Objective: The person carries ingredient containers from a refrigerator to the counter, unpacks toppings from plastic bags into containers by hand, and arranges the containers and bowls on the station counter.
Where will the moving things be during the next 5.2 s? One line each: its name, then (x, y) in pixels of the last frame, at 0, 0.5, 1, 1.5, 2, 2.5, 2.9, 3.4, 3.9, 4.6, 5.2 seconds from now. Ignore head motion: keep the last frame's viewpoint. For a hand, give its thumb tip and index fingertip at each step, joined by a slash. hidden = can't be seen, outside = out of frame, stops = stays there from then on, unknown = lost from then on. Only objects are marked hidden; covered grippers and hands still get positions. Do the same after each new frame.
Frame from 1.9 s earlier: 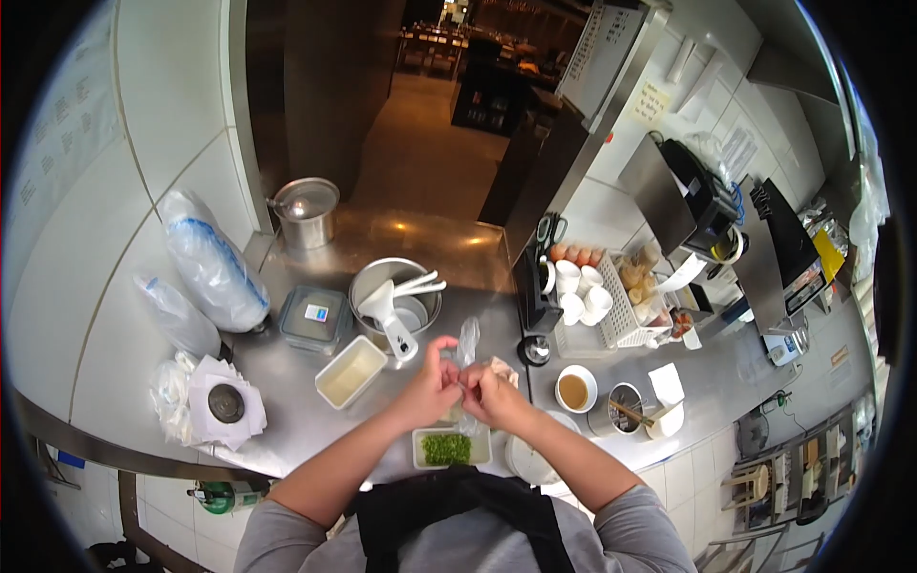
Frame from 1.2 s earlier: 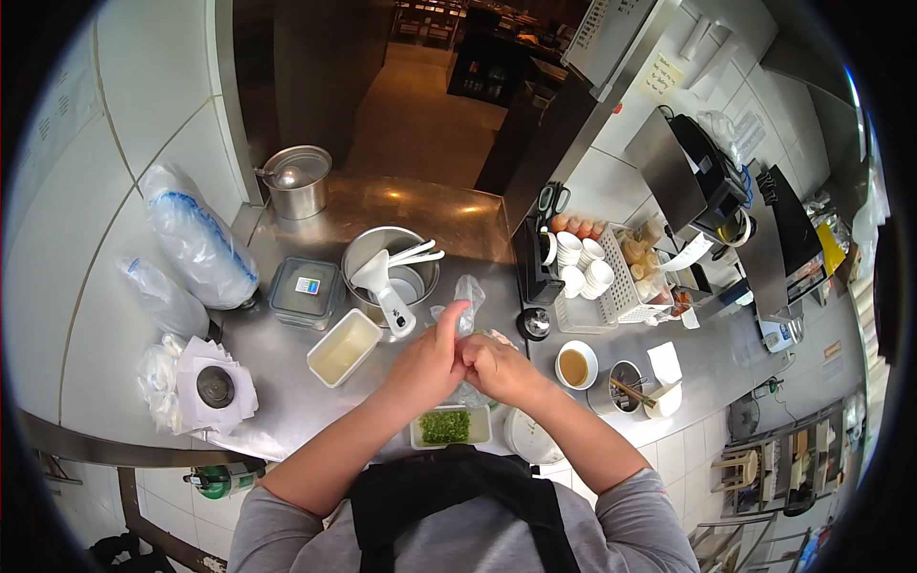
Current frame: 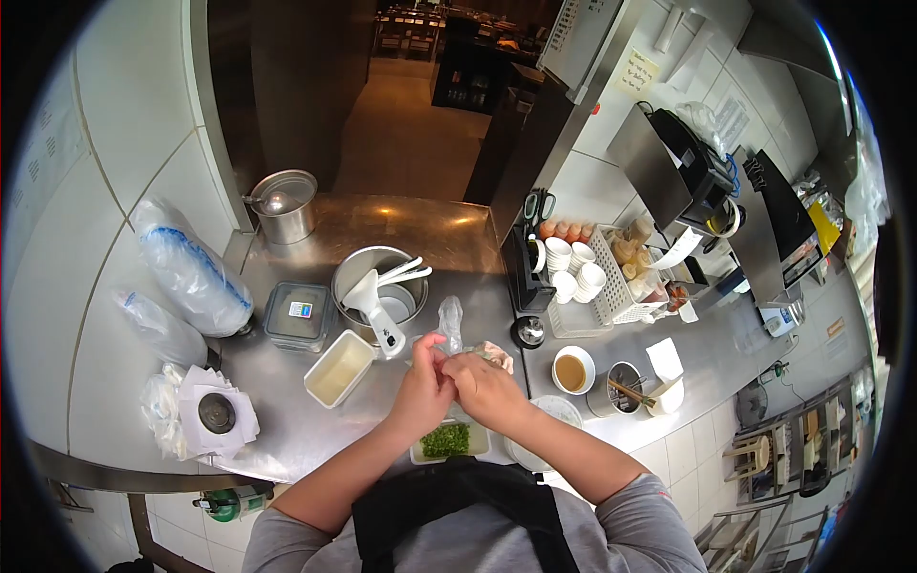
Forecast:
clear plastic bag for minced garlic: (450, 337) (423, 363) (437, 353) (454, 352) (459, 368) (462, 375) (462, 384) (463, 425) (459, 387) (489, 395) (504, 403)
left hand: (454, 375)/(439, 339) (419, 364)/(408, 335) (440, 378)/(431, 357) (454, 385)/(459, 353) (449, 380)/(451, 350) (456, 382)/(455, 370) (458, 395)/(451, 380) (452, 422)/(452, 409) (451, 402)/(445, 388) (485, 425)/(480, 413) (506, 446)/(492, 434)
right hand: (454, 384)/(449, 366) (473, 387)/(478, 374) (451, 382)/(452, 367) (457, 390)/(458, 375) (475, 392)/(468, 374) (470, 390)/(476, 375) (471, 397)/(471, 385) (477, 422)/(470, 410) (472, 408)/(469, 396) (505, 432)/(507, 418) (523, 450)/(522, 444)

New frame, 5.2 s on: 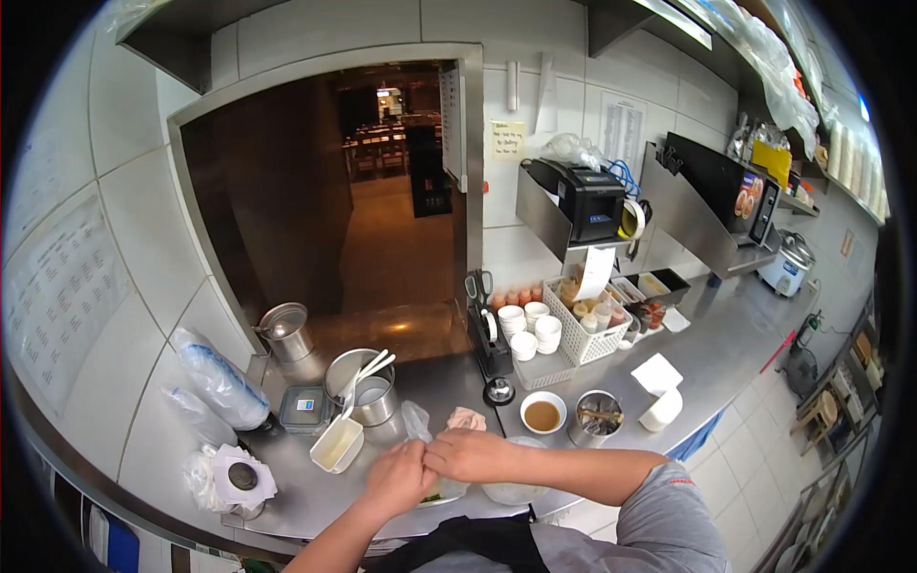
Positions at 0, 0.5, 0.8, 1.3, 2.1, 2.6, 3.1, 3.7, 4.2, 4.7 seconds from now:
clear plastic bag for minced garlic: (420, 430) (447, 437) (459, 433) (449, 416) (423, 423) (423, 434) (419, 432) (421, 435) (415, 427) (415, 431)
left hand: (433, 465)/(420, 457) (453, 459)/(444, 452) (460, 451)/(453, 445) (445, 422)/(443, 412) (420, 424)/(420, 419) (416, 426)/(420, 432) (406, 420)/(412, 419) (414, 424)/(415, 423) (403, 406)/(408, 407) (401, 411)/(408, 413)
right hand: (446, 467)/(441, 460) (470, 461)/(461, 450) (479, 454)/(478, 443) (458, 428)/(460, 419) (433, 432)/(436, 421) (436, 440)/(439, 430) (430, 430)/(433, 422) (427, 432)/(431, 425) (428, 425)/(431, 418) (434, 435)/(434, 424)

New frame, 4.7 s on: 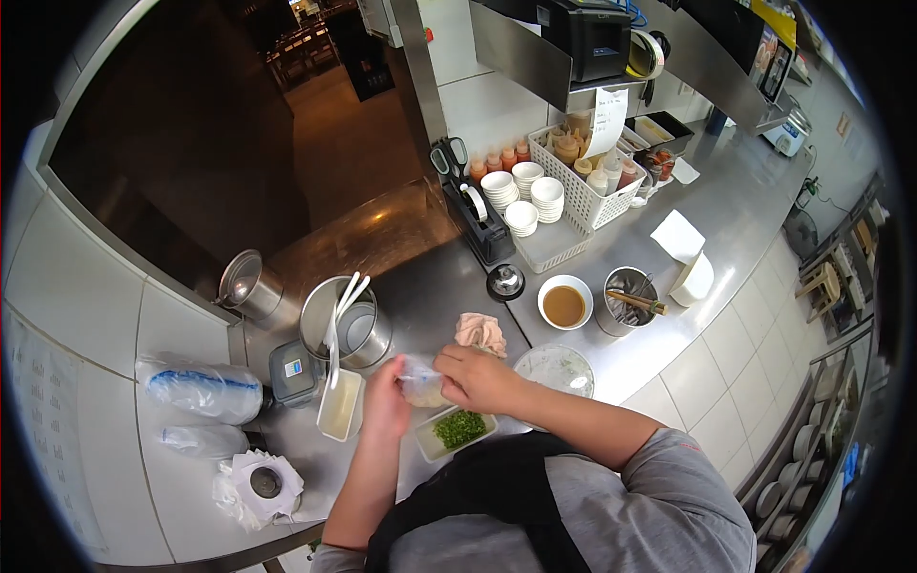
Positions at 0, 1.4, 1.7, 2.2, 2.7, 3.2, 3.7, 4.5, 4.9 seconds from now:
clear plastic bag for minced garlic: (420, 382) (373, 380) (399, 365) (427, 380) (430, 415) (400, 415) (424, 396) (377, 425) (344, 444)
white rectangular tub for minced garlic: (340, 404) (340, 404) (340, 404) (340, 404) (340, 404) (340, 404) (339, 403) (388, 434) (392, 435)
left hand: (396, 358)/(405, 356) (359, 382)/(332, 345) (369, 366)/(368, 382) (410, 379)/(387, 360) (428, 406)/(416, 389) (374, 426)/(366, 404) (319, 428)/(319, 425) (380, 467)/(371, 456) (335, 454)/(326, 447)
right hand: (444, 386)/(441, 372) (443, 339)/(439, 325) (429, 366)/(434, 335) (445, 356)/(433, 354) (448, 364)/(435, 368) (449, 364)/(441, 367) (483, 342)/(477, 347) (387, 419)/(374, 401) (364, 445)/(329, 428)

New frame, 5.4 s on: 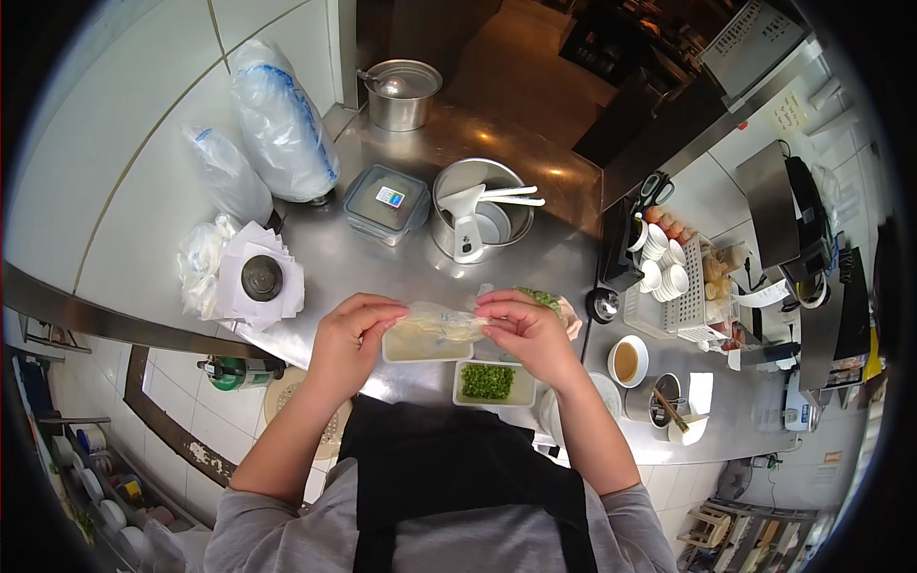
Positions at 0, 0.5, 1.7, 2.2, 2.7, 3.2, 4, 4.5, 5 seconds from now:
clear plastic bag for minced garlic: (441, 324) (442, 319) (442, 334) (439, 309) (401, 306) (380, 325) (461, 333) (502, 303) (497, 404)
clear plastic bag for chopped green onions: (533, 299) (533, 299) (533, 299) (533, 299) (533, 299) (516, 305) (510, 348) (528, 345) (548, 363)
left hand: (393, 322)/(402, 310) (385, 316)/(394, 299) (405, 330)/(419, 291) (448, 348)/(444, 310) (399, 299)/(409, 284) (381, 300)/(371, 297) (540, 318)/(536, 312) (539, 295)/(531, 283) (541, 346)/(539, 328)
right hand: (487, 334)/(477, 312) (500, 318)/(495, 307) (482, 333)/(487, 310) (486, 299)/(486, 288) (443, 349)/(432, 325) (525, 330)/(530, 301) (574, 349)/(556, 330) (589, 359)/(592, 341) (611, 376)/(615, 360)

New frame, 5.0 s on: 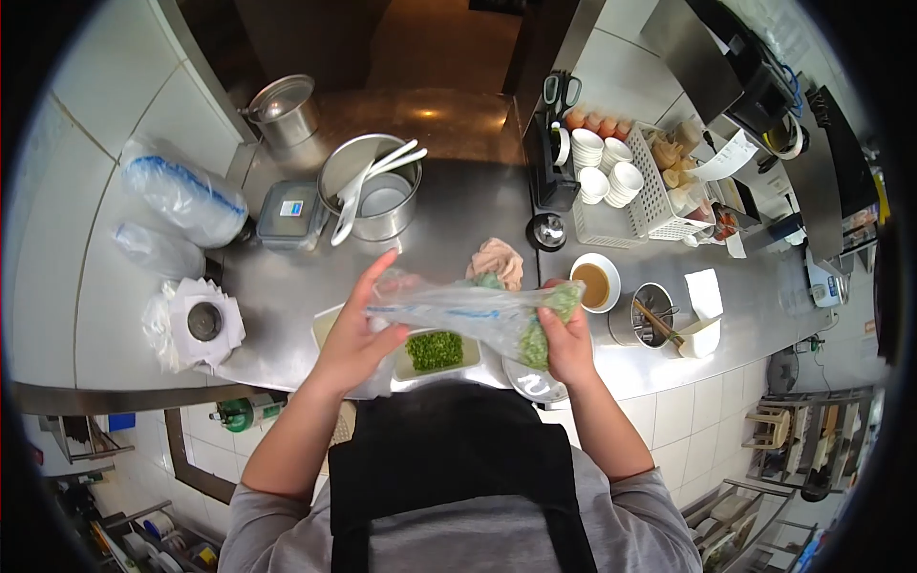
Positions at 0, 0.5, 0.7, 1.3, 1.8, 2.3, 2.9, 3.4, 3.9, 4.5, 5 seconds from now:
clear plastic bag for minced garlic: (370, 375) (376, 364) (382, 359) (360, 337) (366, 347) (366, 345) (370, 347) (383, 354) (390, 337) (303, 322) (330, 308)
clear plastic bag for chopped green onions: (480, 314) (493, 336) (454, 333) (434, 331) (429, 334) (426, 338) (425, 330) (427, 343) (435, 293) (302, 307) (336, 294)
white rectangular tub of chopped green onions: (437, 351) (437, 351) (437, 351) (437, 351) (437, 351) (437, 351) (437, 351) (437, 351) (437, 351) (430, 353) (508, 328)
left hand: (395, 302)/(400, 283) (408, 361)/(400, 334) (423, 359)/(409, 322) (401, 330)/(395, 319) (391, 332)/(384, 324) (390, 333)/(382, 328) (403, 342)/(393, 325) (424, 359)/(406, 312) (419, 330)/(421, 317) (296, 296)/(296, 281) (314, 283)/(319, 267)
right hand: (543, 308)/(543, 288) (533, 324)/(525, 295) (481, 326)/(474, 294) (481, 335)/(468, 296) (482, 312)/(483, 303) (464, 313)/(473, 302) (457, 313)/(462, 298) (467, 312)/(464, 298) (481, 288)/(474, 280) (462, 378)/(439, 325) (526, 372)/(547, 300)

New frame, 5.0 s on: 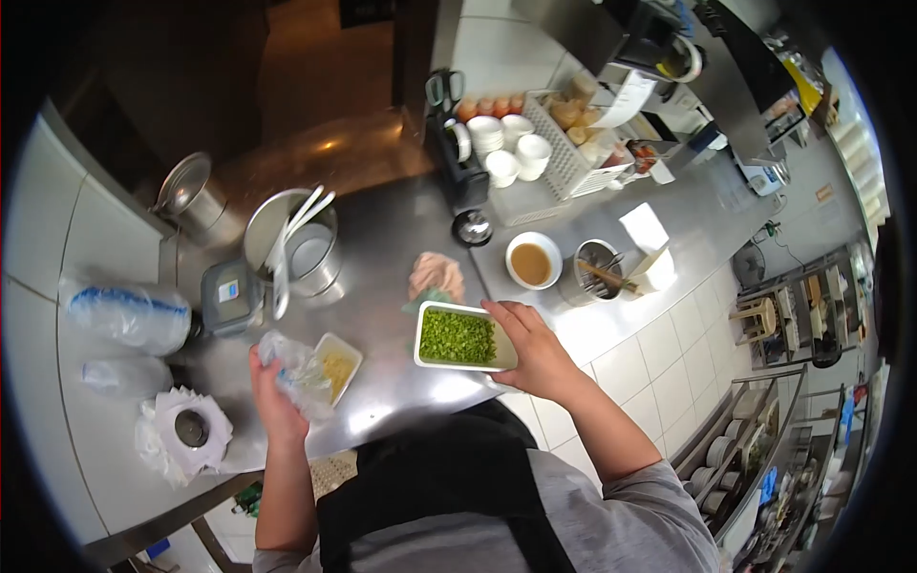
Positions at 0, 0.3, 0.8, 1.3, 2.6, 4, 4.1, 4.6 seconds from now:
clear plastic bag for minced garlic: (297, 378) (354, 391) hidden hidden hidden hidden hidden hidden
clear plastic bag for chopped green onions: (297, 367) (358, 386) (376, 459) (401, 439) (400, 454) (403, 451) (400, 450) (387, 438)
white rectangular tub of chopped green onions: (464, 337) (687, 234) (663, 126) (636, 115) (646, 111) (658, 112) (659, 112) (651, 112)
left hand: (273, 361)/(273, 344) (322, 360)/(326, 353) (349, 452)/(343, 445) (375, 435)/(374, 431) (375, 455)/(369, 448) (385, 445)/(363, 444) (383, 445)/(364, 444) (360, 432)/(357, 430)
right hand: (495, 372)/(490, 301) (661, 279)/(663, 220) (647, 134)/(660, 129) (622, 114)/(631, 119) (624, 112)/(635, 112) unknown

